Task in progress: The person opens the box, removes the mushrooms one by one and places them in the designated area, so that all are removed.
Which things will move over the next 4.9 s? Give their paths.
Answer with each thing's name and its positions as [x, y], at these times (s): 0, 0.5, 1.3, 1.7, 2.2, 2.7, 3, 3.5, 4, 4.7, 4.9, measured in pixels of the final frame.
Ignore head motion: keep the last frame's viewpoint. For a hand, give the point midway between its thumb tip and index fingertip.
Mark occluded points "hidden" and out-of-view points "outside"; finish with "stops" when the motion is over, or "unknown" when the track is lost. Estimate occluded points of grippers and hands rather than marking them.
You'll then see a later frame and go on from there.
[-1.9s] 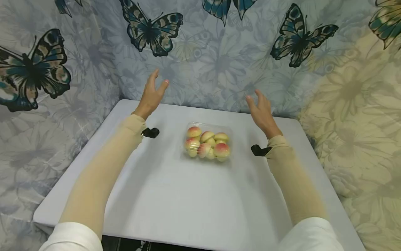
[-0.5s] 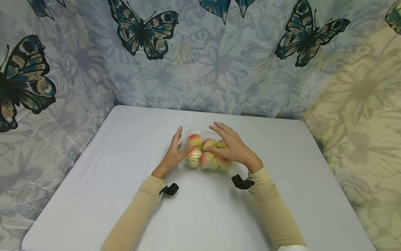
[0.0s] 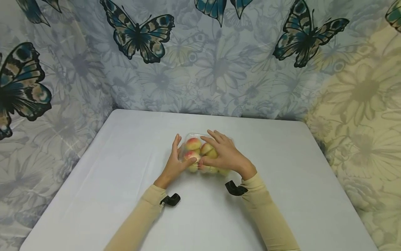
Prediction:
left hand: [192, 145] [192, 155] unknown

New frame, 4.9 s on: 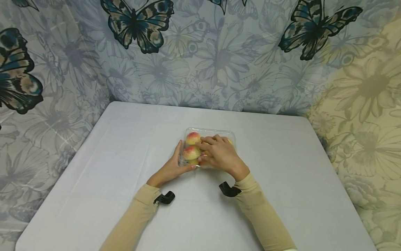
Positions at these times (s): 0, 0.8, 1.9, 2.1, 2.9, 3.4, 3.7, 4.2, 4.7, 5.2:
right hand: [203, 153] [202, 153] [204, 147] [207, 146] [240, 129] [242, 137] [244, 138] [244, 133] [247, 129] [244, 128]

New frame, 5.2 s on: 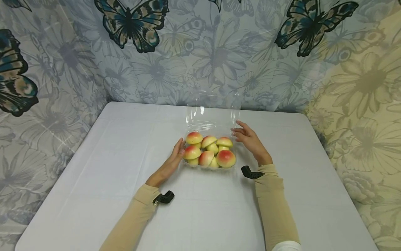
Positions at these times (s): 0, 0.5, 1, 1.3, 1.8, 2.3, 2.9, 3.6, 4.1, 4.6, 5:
right hand: [241, 126] [239, 128] [238, 129] [238, 129] [243, 120] [231, 123] [225, 134] [227, 149] [225, 154] [226, 155] [227, 156]

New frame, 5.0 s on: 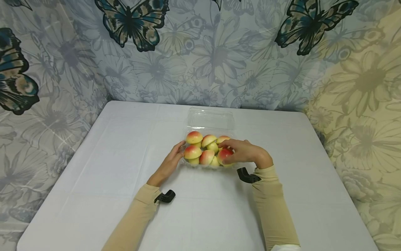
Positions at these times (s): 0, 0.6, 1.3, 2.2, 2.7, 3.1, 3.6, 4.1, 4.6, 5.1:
yellow toy mushroom with red cap: [226, 157] [227, 154] [225, 149] [225, 139] [229, 136] [233, 134] [237, 130] [241, 128] [247, 126] [248, 129]
right hand: [227, 155] [227, 152] [226, 146] [228, 136] [232, 131] [236, 128] [241, 124] [248, 122] [252, 118] [253, 120]

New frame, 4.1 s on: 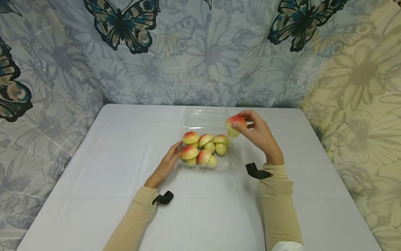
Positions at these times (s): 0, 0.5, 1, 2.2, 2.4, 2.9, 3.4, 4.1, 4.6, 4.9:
yellow toy mushroom with red cap: [236, 126] [242, 124] [243, 127] [244, 132] [244, 133] [243, 135] [244, 136] stops
right hand: [242, 120] [247, 116] [248, 118] [248, 123] [248, 124] [248, 126] [247, 127] stops

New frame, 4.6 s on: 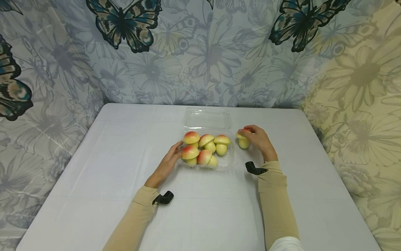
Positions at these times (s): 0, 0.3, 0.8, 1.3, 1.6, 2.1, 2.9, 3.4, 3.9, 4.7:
right hand: [248, 129] [247, 129] [246, 130] [246, 130] [246, 130] [249, 126] [240, 115] [232, 120] [222, 128] [210, 142]

